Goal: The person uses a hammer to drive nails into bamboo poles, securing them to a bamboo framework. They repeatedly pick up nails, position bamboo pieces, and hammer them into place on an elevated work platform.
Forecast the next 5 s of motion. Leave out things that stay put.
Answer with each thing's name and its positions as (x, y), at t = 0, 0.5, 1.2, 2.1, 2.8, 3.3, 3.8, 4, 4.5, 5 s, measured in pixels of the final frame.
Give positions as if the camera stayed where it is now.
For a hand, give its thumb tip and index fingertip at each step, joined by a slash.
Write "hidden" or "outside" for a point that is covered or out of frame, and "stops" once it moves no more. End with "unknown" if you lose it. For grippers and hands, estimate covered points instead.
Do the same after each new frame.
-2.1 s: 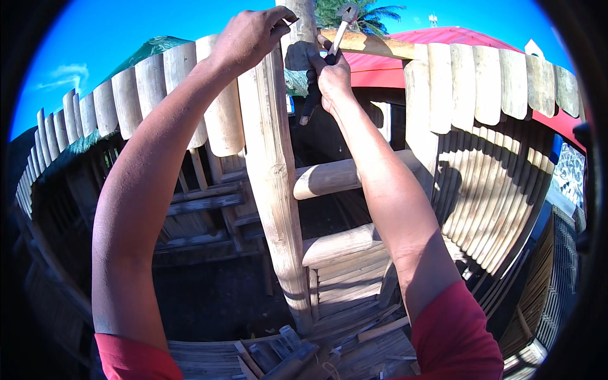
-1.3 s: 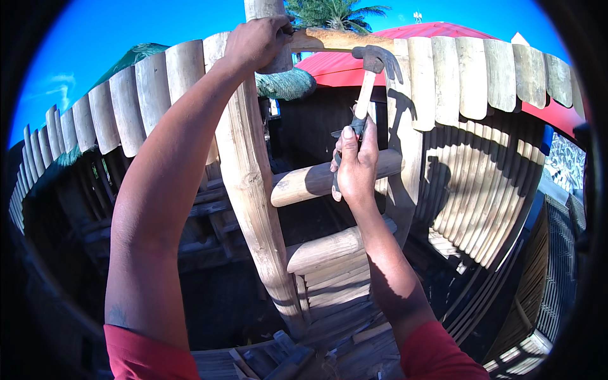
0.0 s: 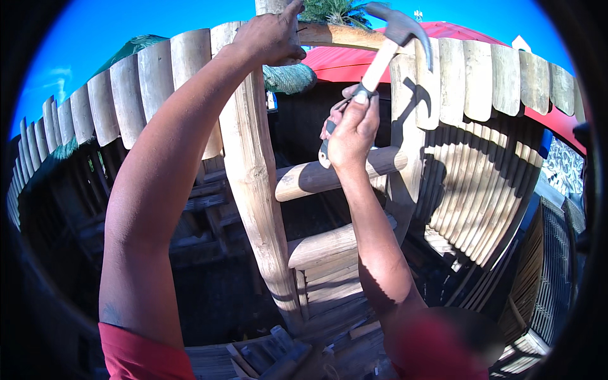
claw hammer: (369, 84) (351, 68) (331, 172) (270, 337) (302, 319) (327, 235) (339, 72) (335, 56) (301, 58) (333, 63)
left hand: (292, 53)/(291, 6) (287, 62)/(278, 3) (267, 135)/(259, 83) outside outside (242, 187)/(242, 173) (266, 21)/(260, 10) (266, 24)/(263, 13) (270, 30)/(257, 1) (283, 65)/(245, 16)
right hand: (353, 92)/(341, 98) (356, 75)/(340, 83) (328, 181)/(317, 196) (274, 347)/(275, 352) (304, 330)/(302, 337) (329, 251)/(318, 250) (339, 99)/(337, 95) (326, 85)/(330, 81) (305, 76)/(319, 78) (309, 72)/(323, 71)

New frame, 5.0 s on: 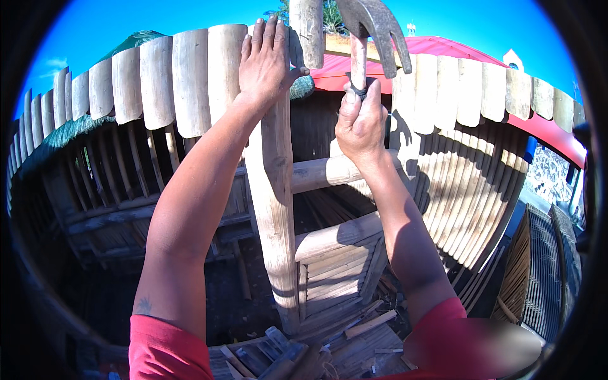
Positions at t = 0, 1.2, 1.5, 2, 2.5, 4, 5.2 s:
claw hammer: (358, 71) (306, 342) outside (293, 379) (267, 370) (357, 64) (381, 86)
split bamboo slat: (284, 361) (273, 368) (281, 372) (262, 354) (218, 349) (349, 40) (351, 34)
left hand: (305, 69)/(279, 20) (266, 373)/(262, 364) outside outside outside (315, 56)/(315, 48) (345, 44)/(344, 34)
right hand: (339, 77)/(348, 77) (299, 353)/(305, 355) outside outside outside/(257, 370) (337, 57)/(343, 49) (385, 92)/(379, 94)

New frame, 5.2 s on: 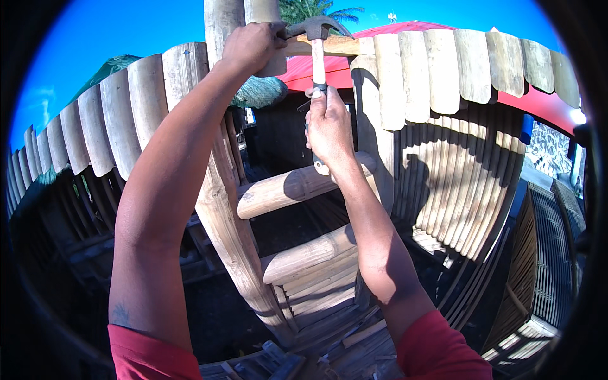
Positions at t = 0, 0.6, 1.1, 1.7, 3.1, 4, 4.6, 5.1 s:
claw hammer: (319, 84) (311, 89) (388, 101) (324, 120) (267, 321) (337, 59) (300, 76) (378, 105)
split bamboo slat: (266, 30) (267, 32) (267, 34) (268, 44) hidden (267, 40) stops
left hand: (281, 42)/(281, 31) (281, 67)/(283, 22) (271, 73)/(263, 17) (271, 81)/(256, 34) (246, 364)/(255, 358) (254, 39)/(258, 31) (255, 47)/(256, 25) (259, 62)/(237, 16)
right hand: (324, 91)/(321, 94) (328, 93)/(319, 100) (352, 93)/(341, 94) (316, 130)/(309, 142) (271, 331)/(272, 332) (320, 89)/(320, 90) (298, 98)/(310, 99) (307, 88)/(310, 89)

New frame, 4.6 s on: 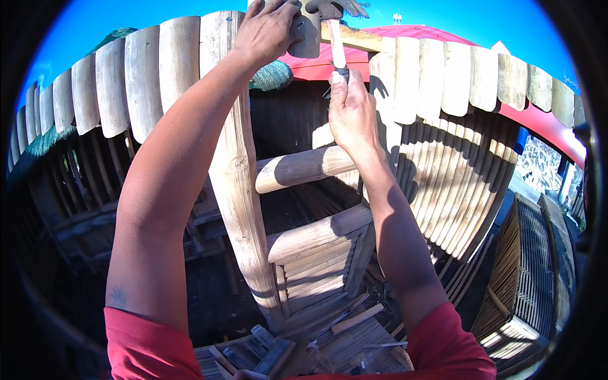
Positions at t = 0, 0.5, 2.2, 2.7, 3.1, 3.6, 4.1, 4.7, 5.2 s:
claw hammer: (339, 62) (408, 99) (312, 376) (286, 360) (272, 359) (261, 357) (265, 360) (264, 350) (291, 327)
split bamboo slat: (274, 357) (274, 357) (274, 357) (246, 373) (236, 365) (222, 357) (223, 362) (246, 364) (251, 285)
left hand: (293, 28)/(296, 8) (292, 43)/outside outside/(256, 376) (205, 368)/(213, 367) outside outside outside (211, 374)/(211, 367) (237, 312)/(238, 310)
right hand: (337, 81)/(344, 84) (350, 73)/(347, 75) outside (283, 368)/(284, 357) (269, 375)/(271, 371) (259, 371)/(260, 367) (262, 375)/(262, 368) (266, 365)/(266, 350) (275, 338)/(278, 325)

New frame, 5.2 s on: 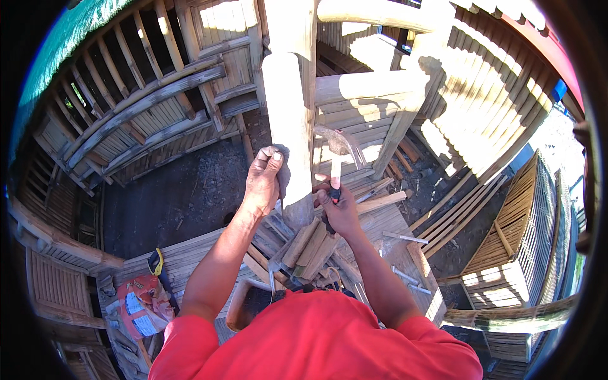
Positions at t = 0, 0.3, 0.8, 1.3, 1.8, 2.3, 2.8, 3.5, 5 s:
claw hammer: (335, 179) (365, 158) outside outside outside outside outside outside (299, 179)
split bamboo slat: (288, 138) (310, 82) outside hidden hidden hidden hidden hidden hidden
left hand: (278, 155)/(278, 153) (304, 105)/(307, 100) outside unknown
right hand: (317, 191)/(319, 178) (345, 170)/(346, 159) outside outside outside outside outside outside (308, 185)/(307, 193)

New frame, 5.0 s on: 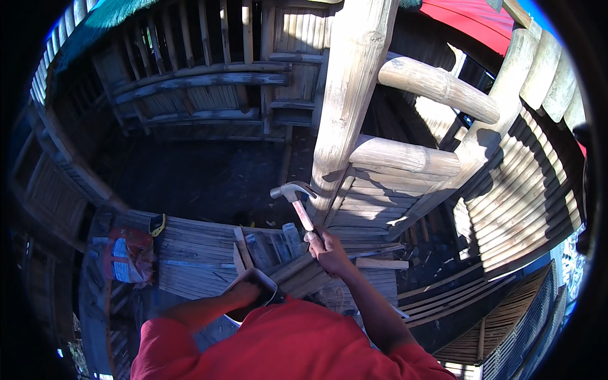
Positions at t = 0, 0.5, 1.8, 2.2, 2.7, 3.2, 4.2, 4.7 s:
claw hammer: (306, 223) (338, 218) (533, 68) hidden (520, 27) hidden (346, 227) (315, 278)
right hand: (311, 233)/(308, 238) (339, 230)/(333, 235) (528, 72)/(519, 72) (544, 58)/(542, 62) (528, 39)/(527, 44) (534, 38)/(531, 44) (332, 231)/(334, 234) (303, 285)/(303, 282)

